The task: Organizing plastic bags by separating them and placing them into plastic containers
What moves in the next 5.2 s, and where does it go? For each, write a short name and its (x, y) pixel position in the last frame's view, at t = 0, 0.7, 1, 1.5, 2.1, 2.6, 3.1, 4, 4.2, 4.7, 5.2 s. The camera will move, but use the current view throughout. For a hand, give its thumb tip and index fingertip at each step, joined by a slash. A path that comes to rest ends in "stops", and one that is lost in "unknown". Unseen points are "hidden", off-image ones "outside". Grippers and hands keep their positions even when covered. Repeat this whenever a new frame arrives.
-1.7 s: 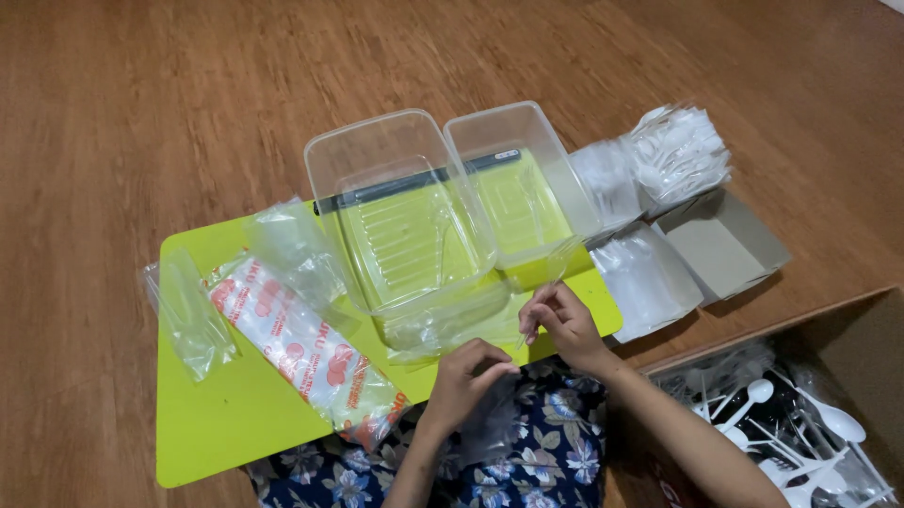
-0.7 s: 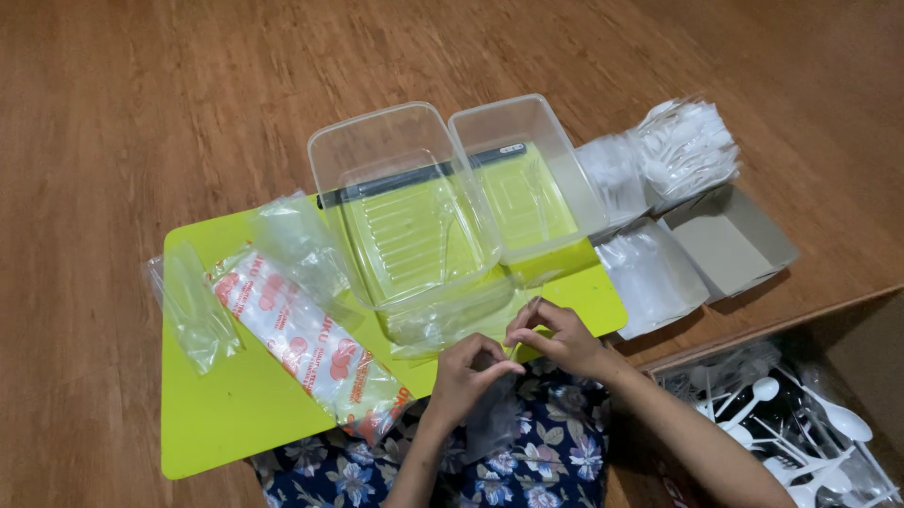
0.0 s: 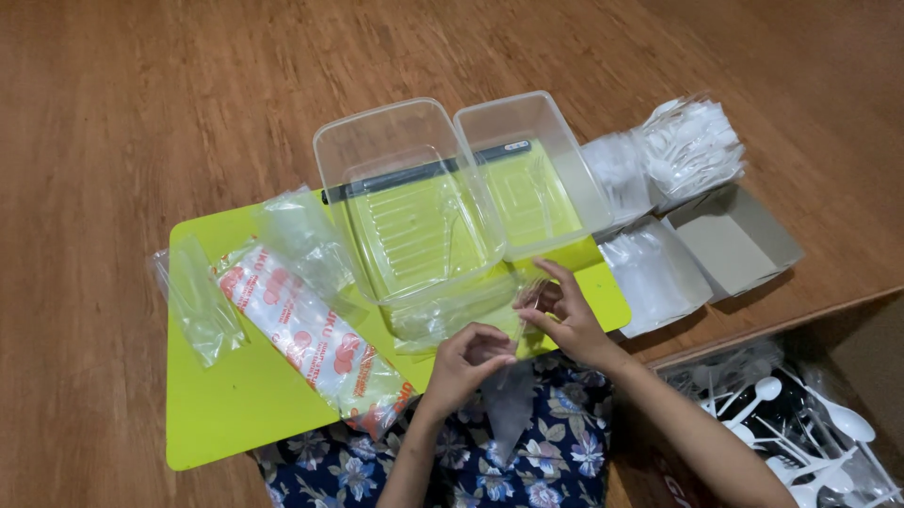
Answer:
clear plastic fork: (523, 325) (517, 370) hidden hidden hidden hidden hidden hidden hidden hidden hidden
clear plastic spoon: hidden hidden hidden hidden hidden (393, 263) (463, 188) (511, 305) (517, 310) (540, 314) (543, 310)
right hand: (522, 316)/(534, 261) (502, 310)/(497, 304) (413, 257)/(405, 233) (396, 292)/(381, 259) (393, 301)/(385, 298) (397, 269)/(393, 259) (532, 216)/(519, 197) (512, 346)/(502, 301) (510, 348)/(509, 342) (508, 344)/(509, 352) (513, 336)/(497, 335)

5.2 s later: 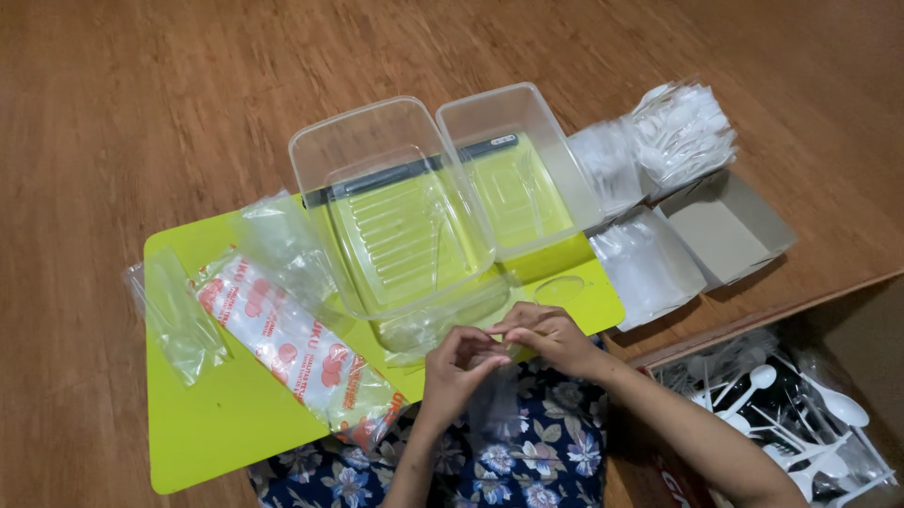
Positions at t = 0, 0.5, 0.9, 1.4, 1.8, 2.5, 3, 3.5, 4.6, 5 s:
small clear plastic bag: (493, 401) (494, 394) (493, 401) (494, 407) (503, 407) (500, 425) (512, 384) (470, 352) (511, 340) (501, 359)
clear plastic spoon: (535, 306) (524, 316) (522, 327) (506, 348) hidden hidden hidden hidden hidden hidden
left hand: (508, 363)/(490, 340) (504, 360)/(492, 337) (510, 363)/(493, 339) (508, 363)/(491, 340) (502, 354)/(487, 331) (499, 387)/(501, 379) (486, 377)/(500, 366) (434, 339)/(439, 325) (523, 385)/(512, 381) (498, 346)/(491, 339)
right hand: (505, 334)/(489, 333) (499, 348)/(497, 344) (519, 311)/(536, 267) (522, 312)/(525, 289) (495, 361)/(482, 345) (509, 365)/(489, 319) (529, 392)/(483, 332) (496, 380)/(488, 359) (522, 366)/(519, 353) (513, 375)/(511, 357)

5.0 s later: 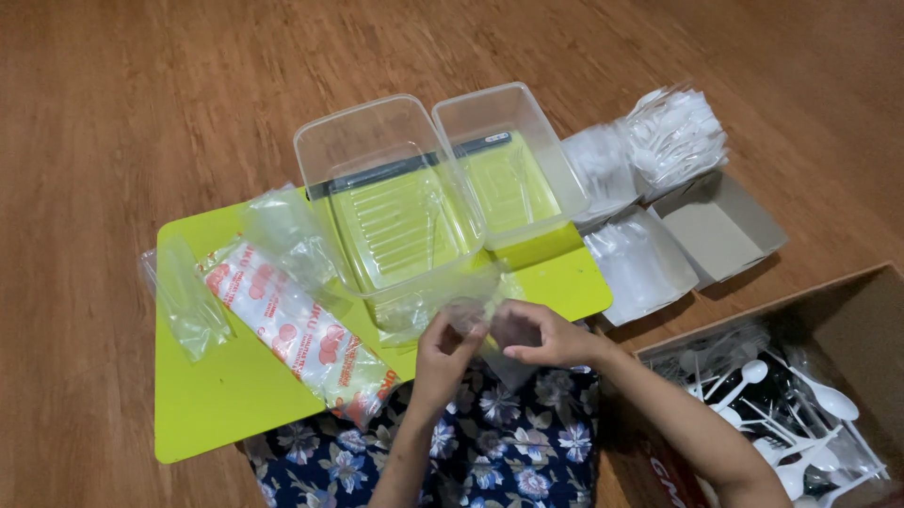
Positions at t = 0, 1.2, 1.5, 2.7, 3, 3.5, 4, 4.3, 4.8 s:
small clear plastic bag: (489, 336) (493, 351) (496, 357) (472, 310) (476, 303) (466, 307) (453, 311) (448, 312) (439, 304)
left hand: (486, 323)/(479, 317) (449, 325)/(443, 328) (445, 313)/(438, 319) (439, 341)/(440, 341) (437, 332)/(442, 337) (438, 339)/(428, 295) (436, 339)/(425, 299) (420, 345)/(395, 311) (412, 348)/(395, 309)
right hand: (500, 351)/(499, 334) (497, 331)/(505, 348) (497, 330)/(496, 338) (521, 299)/(524, 297) (528, 285)/(525, 265) (485, 331)/(492, 272) (481, 349)/(464, 299) (481, 346)/(470, 289) (504, 325)/(484, 313)

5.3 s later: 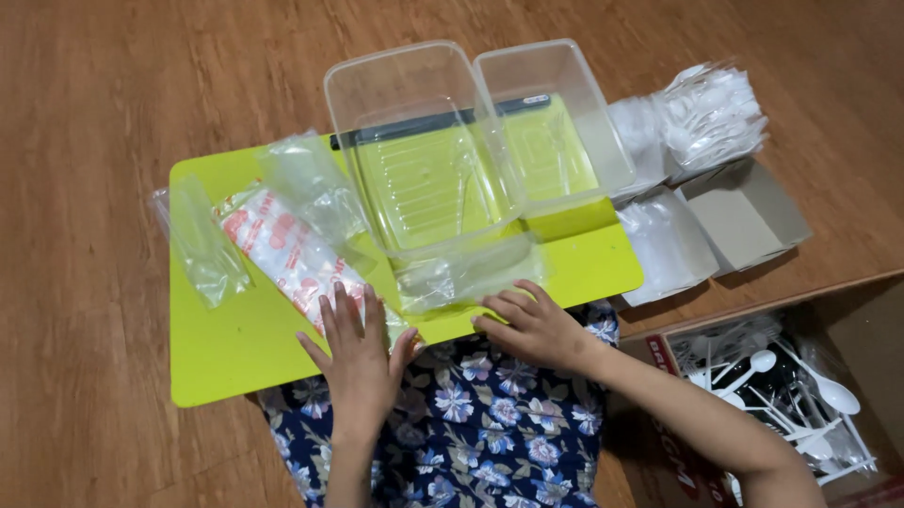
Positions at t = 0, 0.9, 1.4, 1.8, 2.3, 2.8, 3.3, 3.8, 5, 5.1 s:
small clear plastic bag: hidden hidden (378, 381) (427, 315) (506, 343) (507, 348) (483, 350) (479, 368) (493, 376) (500, 373)
clear plastic fork: (559, 152) (559, 152) (559, 152) (559, 152) (559, 152) (555, 151) (552, 149) (592, 84) (540, 274) (539, 272)
left hand: (413, 332)/(367, 285) (385, 349)/(388, 328) (415, 415)/(397, 346) (398, 356)/(396, 353) (496, 322)/(484, 273) (517, 314)/(516, 314) (498, 305)/(512, 291) (514, 330)/(506, 326) (523, 335)/(511, 329) (521, 334)/(514, 326)
right hand: (491, 327)/(476, 317) (403, 374)/(384, 361) (396, 382)/(383, 378) (459, 293)/(444, 292) (492, 304)/(485, 294) (528, 165)/(532, 153) (542, 150)/(535, 148) (567, 121)/(582, 111) (542, 272)/(545, 264) (538, 274)/(541, 268)

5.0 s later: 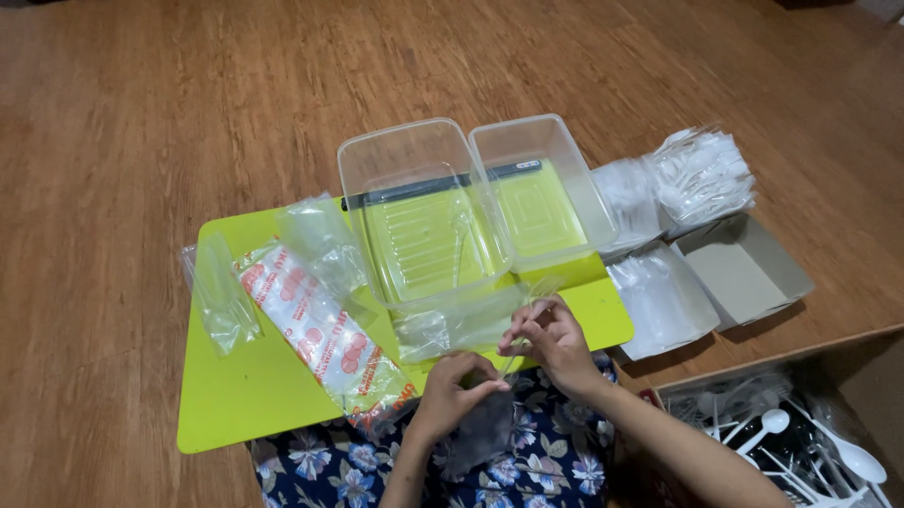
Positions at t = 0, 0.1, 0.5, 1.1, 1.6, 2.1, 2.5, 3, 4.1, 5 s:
small clear plastic bag: (480, 428) (487, 425) (488, 421) (495, 416) (488, 420) (484, 417) (488, 415) stops
clear plastic fork: (523, 327) (522, 326) (507, 346) (498, 373) hidden hidden hidden hidden hidden hidden
clear plastic spoon: (459, 246) (459, 246) (459, 246) (459, 246) (459, 246) (458, 239) (457, 234) (455, 229) (514, 330) (528, 310)
left hand: (510, 387)/(498, 380) (508, 386)/(501, 377) (504, 377)/(500, 370) (501, 378)/(493, 357) (493, 370)/(483, 365) (494, 373)/(473, 370) (496, 371)/(475, 372) (493, 371)/(489, 364) (499, 378)/(498, 373) (498, 372)/(498, 365)
right hand: (524, 325)/(528, 318) (522, 327)/(525, 321) (504, 351)/(509, 353) (505, 349)/(494, 343) (478, 287)/(480, 286) (411, 294)/(409, 248) (421, 263)/(428, 244) (464, 244)/(449, 229) (506, 335)/(511, 333) (516, 331)/(517, 328)

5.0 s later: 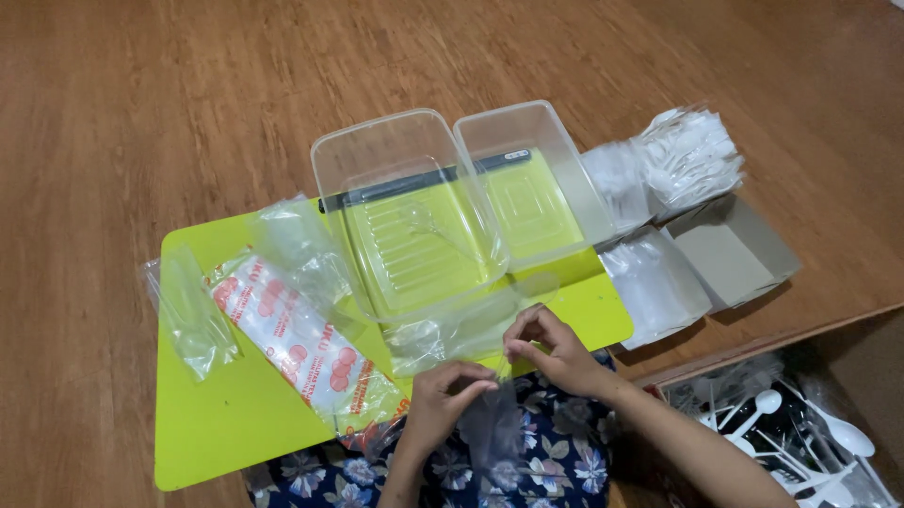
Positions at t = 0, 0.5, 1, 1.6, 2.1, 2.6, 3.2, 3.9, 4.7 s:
small clear plastic bag: (492, 428) (488, 427) (482, 422) (491, 425) (482, 420) (477, 429) (480, 421) (480, 399) (467, 373)
clear plastic spoon: (523, 316) (523, 313) (510, 354) (494, 392) hidden hidden hidden hidden hidden
left hand: (495, 385)/(494, 378) (494, 382)/(491, 377) (492, 382)/(491, 377) (485, 378)/(475, 382) (486, 377)/(474, 371) (488, 382)/(476, 354) (461, 367)/(455, 360) (470, 359)/(454, 354) (405, 345)/(385, 341)
right hand: (512, 341)/(512, 337) (514, 341)/(518, 335) (508, 355)/(507, 350) (510, 365)/(490, 355) (503, 370)/(491, 364) (489, 390)/(495, 376) (488, 433)/(466, 377) (487, 408)/(478, 400) (483, 376)/(494, 381)

